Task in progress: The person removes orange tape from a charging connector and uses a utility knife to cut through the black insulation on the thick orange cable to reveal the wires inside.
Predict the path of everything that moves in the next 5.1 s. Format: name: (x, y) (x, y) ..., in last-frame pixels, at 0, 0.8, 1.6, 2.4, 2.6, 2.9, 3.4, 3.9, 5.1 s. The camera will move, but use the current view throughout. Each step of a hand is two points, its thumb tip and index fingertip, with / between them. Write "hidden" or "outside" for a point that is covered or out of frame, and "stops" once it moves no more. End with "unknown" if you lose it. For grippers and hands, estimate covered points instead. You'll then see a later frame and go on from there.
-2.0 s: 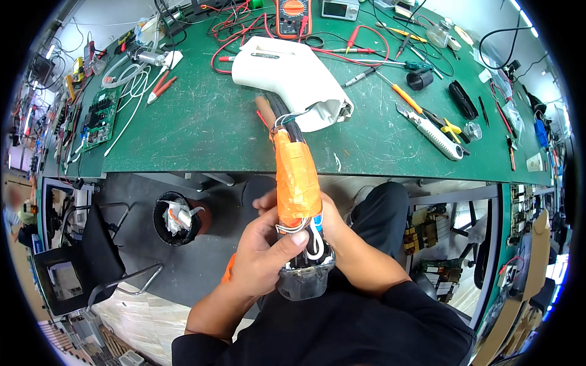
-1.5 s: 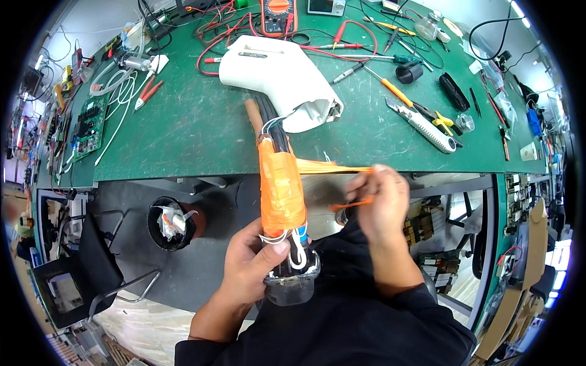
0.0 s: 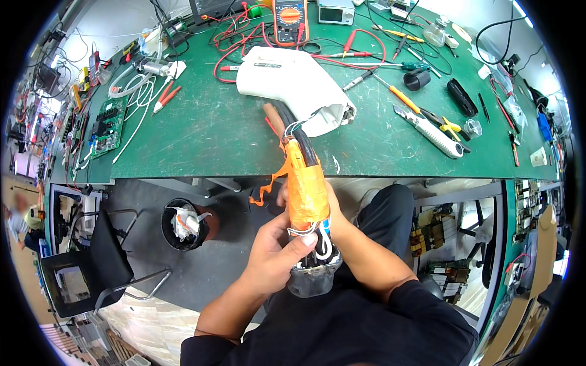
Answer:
charging connector with orange-wrapped cables: (309, 213) (325, 214) (326, 215) (320, 214) (312, 204) (309, 205) (288, 212) (292, 213) (333, 240)
orange tape strip: (270, 185) (290, 184) (295, 189) (379, 191) (449, 190) (412, 189) hidden hidden hidden
orange tape strip: hidden hidden hidden hidden hidden hidden (308, 180) (332, 184) hidden
left hand: (313, 237)/(319, 215) (331, 240)/(332, 221) (332, 238)/(331, 223) (327, 233)/(321, 223) (320, 226)/(314, 217) (317, 219)/(317, 210) (292, 234)/(295, 214) (297, 237)/(298, 217) (330, 221)/(325, 205)
right hand: (286, 210)/(283, 173) (290, 186)/(280, 195) (296, 197)/(293, 199) (418, 198)/(413, 207) (500, 202)/(489, 205) (448, 196)/(441, 176) (302, 204)/(305, 177) (343, 193)/(348, 192) (254, 197)/(261, 187)

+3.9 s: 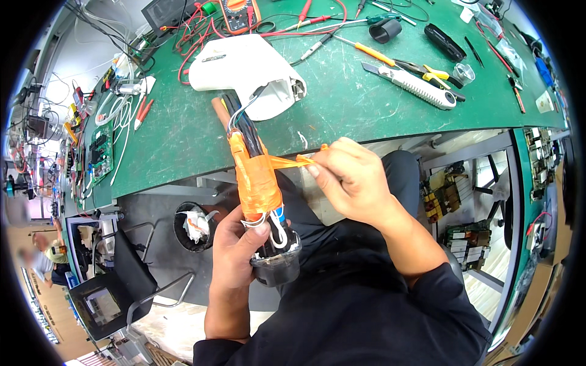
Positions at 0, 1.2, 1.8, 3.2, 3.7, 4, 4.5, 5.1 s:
charging connector with orange-wrapped cables: (261, 199) (318, 221) (307, 180) (301, 140) (319, 165) (319, 168) (311, 164) (282, 130)
orange tape strip: (298, 162) hidden (253, 110) (251, 163) (294, 144) (295, 143) (270, 168) (220, 209)
left hand: (266, 225)/(271, 202) (310, 202)/(304, 185) (313, 197)/(307, 180) (323, 187)/(321, 171) (334, 183)/(324, 170) (333, 185)/(323, 170) (324, 187)/(314, 170) (321, 192)/(311, 177)
right hand: (313, 169)/(317, 167) (202, 191)/(207, 180) (274, 72)/(291, 56) (190, 233)/(184, 226) (207, 320)/(206, 313) (295, 134)/(296, 114) (223, 242)/(211, 234) (227, 220)/(234, 196)

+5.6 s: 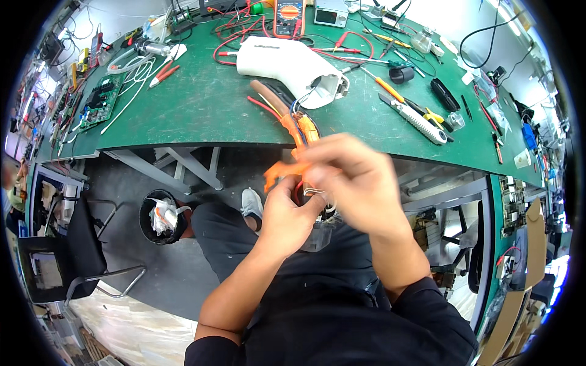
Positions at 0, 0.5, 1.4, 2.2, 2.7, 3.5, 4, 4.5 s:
charging connector with orange-wrapped cables: (309, 178) (310, 178) (295, 182) (299, 182) (311, 174) (311, 175) (312, 179) (321, 218)
orange tape strip: (279, 170) (281, 164) (314, 167) (386, 177) (236, 186) (271, 180) (266, 190) (254, 174)
left hand: (322, 195)/(316, 179) (321, 197)/(316, 183) (300, 199)/(300, 186) (306, 200)/(305, 189) (321, 189)/(318, 180) (320, 193)/(318, 174) (323, 196)/(321, 180) (325, 194)/(316, 187)
right hand: (312, 180)/(303, 162) (360, 155)/(344, 158) (316, 170)/(307, 174) (438, 190)/(425, 189) (176, 252)/(174, 238) (166, 272)/(166, 261) (310, 189)/(315, 179) (271, 168)/(256, 158)

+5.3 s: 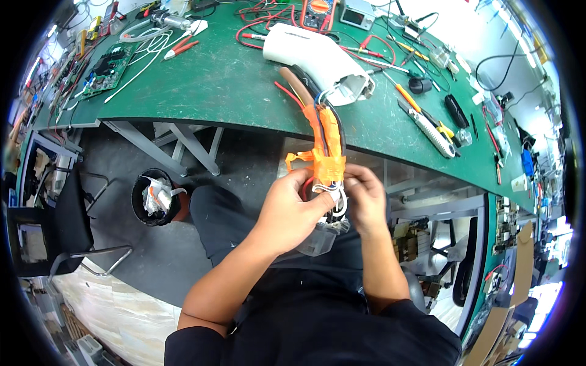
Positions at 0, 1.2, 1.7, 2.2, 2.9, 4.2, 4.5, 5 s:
charging connector with orange-wrapped cables: (329, 174) (311, 177) (314, 174) (318, 175) (324, 175) (318, 175) (320, 172) (316, 148)
orange tape strip: (297, 158) (330, 170) (390, 190) (355, 180) (304, 165) (355, 177) (391, 183) (280, 154)
left hand: (334, 193)/(330, 180) (318, 196)/(313, 182) (317, 190)/(317, 178) (323, 187)/(322, 177) (332, 188)/(330, 176) (323, 190)/(318, 176) (325, 186)/(321, 171) (322, 183)/(319, 176)
right hand: (351, 175)/(345, 164) (339, 169)/(337, 170) (427, 197)/(418, 201) (239, 221)/(245, 191) (398, 178)/(383, 183) (381, 180)/(378, 182) (436, 193)/(431, 197) (149, 185)/(153, 154)

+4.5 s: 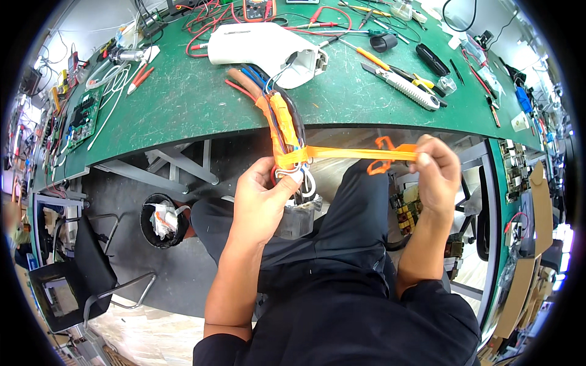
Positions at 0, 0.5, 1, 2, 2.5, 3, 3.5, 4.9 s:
charging connector with orange-wrapped cables: (292, 160) (282, 137) (290, 155) (298, 163) (296, 163) (300, 163) (295, 162) (290, 158)
orange tape strip: (371, 154) (236, 161) (196, 231) (268, 154) (294, 155) (315, 156) (332, 157) (362, 169)
left hand: (299, 173)/(295, 158) (297, 171)/(294, 164) (307, 169)/(303, 162) (266, 154)/(285, 156) (265, 159)/(286, 159) (273, 161)/(284, 171) (299, 169)/(288, 158) (293, 162)/(294, 154)
right hand: (423, 154)/(419, 159) (128, 216)/(124, 189) (154, 325)/(149, 319) (301, 170)/(284, 151) (287, 169)/(273, 155) (290, 164)/(278, 155) (351, 155)/(347, 160) (391, 127)/(395, 94)

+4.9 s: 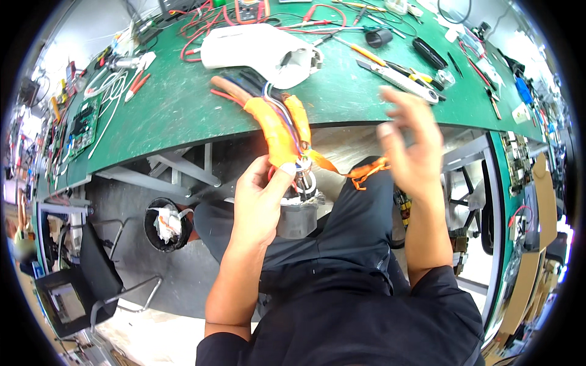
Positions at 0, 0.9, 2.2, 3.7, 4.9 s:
charging connector with orange-wrapped cables: (289, 161) (283, 159) (256, 145) (206, 98) (193, 99)
orange tape strip: (361, 171) hidden (283, 174) (244, 159) (225, 156)
left hand: (293, 165)/(294, 157) (285, 158)/(289, 153) (239, 137)/(257, 141) (197, 73)/(212, 89) (189, 114)/(186, 107)
right hand: (391, 127)/(393, 93) (343, 153)/(341, 135) (319, 155)/(326, 128) (249, 92)/(260, 84) (235, 50)/(241, 48)

